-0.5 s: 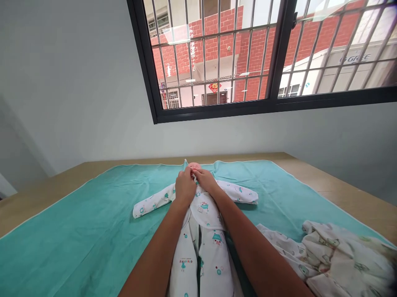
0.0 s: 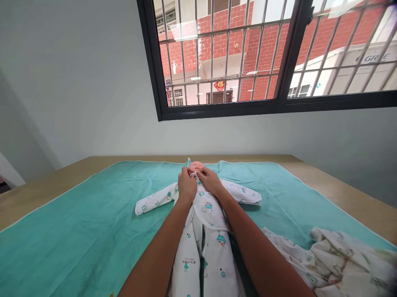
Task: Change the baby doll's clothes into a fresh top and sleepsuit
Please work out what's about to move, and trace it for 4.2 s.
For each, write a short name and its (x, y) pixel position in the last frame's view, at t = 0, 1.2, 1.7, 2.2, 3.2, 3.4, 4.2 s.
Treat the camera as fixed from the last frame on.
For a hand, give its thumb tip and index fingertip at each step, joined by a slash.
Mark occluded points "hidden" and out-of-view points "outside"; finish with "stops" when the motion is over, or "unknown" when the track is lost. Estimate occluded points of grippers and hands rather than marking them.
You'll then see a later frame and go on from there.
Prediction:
left hand: (192, 175)/(192, 173) (190, 189)/(194, 187) (194, 191)/(195, 187) (195, 191)/(197, 190) (186, 200)/(195, 199) (192, 201)/(197, 202) (197, 208)/(198, 203)
right hand: (198, 173)/(199, 177) (195, 192)/(199, 190) (198, 193)/(201, 195) (202, 190)/(204, 192) (200, 199)/(201, 199) (198, 201)/(200, 201) (199, 207)/(200, 209)

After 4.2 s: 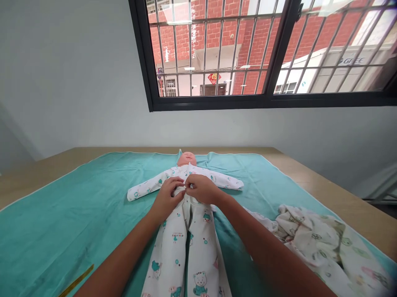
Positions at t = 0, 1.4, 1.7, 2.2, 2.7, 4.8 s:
white baby top with teal print: (185, 179) (185, 177) (185, 177) (185, 178) (184, 177) (156, 193)
left hand: (185, 191)/(187, 187) (181, 189)/(184, 188) (181, 189)/(184, 189) (182, 190)/(185, 192) (175, 189)/(176, 187) (138, 182)/(143, 188)
right hand: (188, 190)/(188, 192) (185, 187)/(184, 187) (184, 189)/(184, 190) (188, 189)/(187, 188) (197, 183)/(193, 177) (164, 192)/(163, 182)

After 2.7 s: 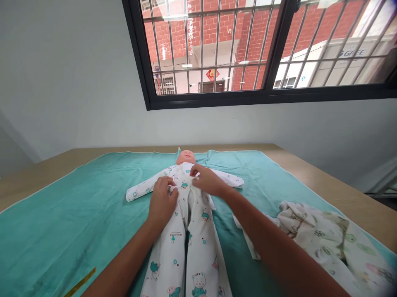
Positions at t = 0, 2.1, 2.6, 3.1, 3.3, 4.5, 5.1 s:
white baby top with teal print: (183, 175) (156, 193) (153, 193) (155, 194) (153, 196) (155, 203) (222, 190)
left hand: (174, 188)/(175, 186) (137, 182)/(142, 188) (126, 179)/(133, 183) (118, 180)/(123, 182) (121, 178)/(125, 180) (122, 178)/(123, 180) (209, 178)/(208, 177)
right hand: (196, 181)/(192, 176) (163, 191)/(163, 181) unknown

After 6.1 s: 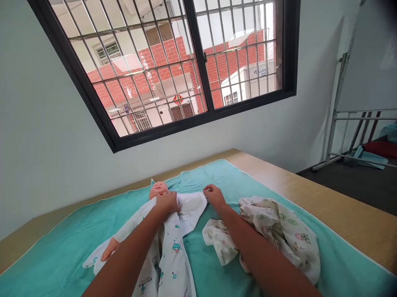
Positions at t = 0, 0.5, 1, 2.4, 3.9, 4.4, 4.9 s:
baby doll: (156, 213) (140, 216) (135, 223) (141, 224) stops
white baby top with teal print: (191, 210) (182, 217) (181, 217) (184, 221) stops
white baby trousers with teal print: (166, 260) (166, 260) (166, 260) (156, 279) outside outside (151, 295)
left hand: (178, 210)/(177, 197) (151, 205)/(152, 201) (148, 203)/(149, 202) (144, 216)/(143, 217) unknown
right hand: (205, 192)/(203, 192) (214, 191)/(212, 188) (209, 192)/(208, 192) (158, 232)/(165, 213) (168, 261)/(168, 251) (163, 254)/(162, 251) (165, 258)/(159, 253)

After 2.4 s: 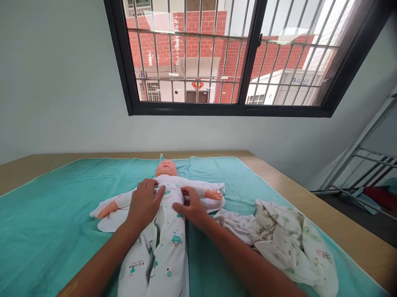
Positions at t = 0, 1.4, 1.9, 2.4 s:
white baby trousers with teal print: (158, 246) (154, 260) stops
right hand: (173, 205)/(180, 190) (181, 235)/(180, 225) (177, 227)/(175, 224) (181, 231)/(174, 225)

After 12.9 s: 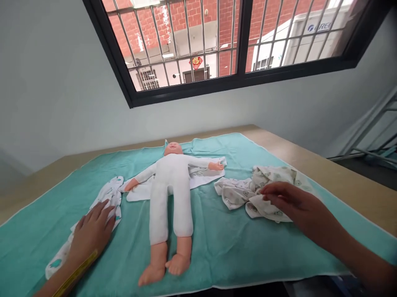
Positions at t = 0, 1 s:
white baby trousers with teal print: (99, 210) (84, 221)
left hand: (113, 216)/(116, 208) (167, 186)/(160, 175)
right hand: (265, 196)/(261, 193) (182, 169)/(179, 163)

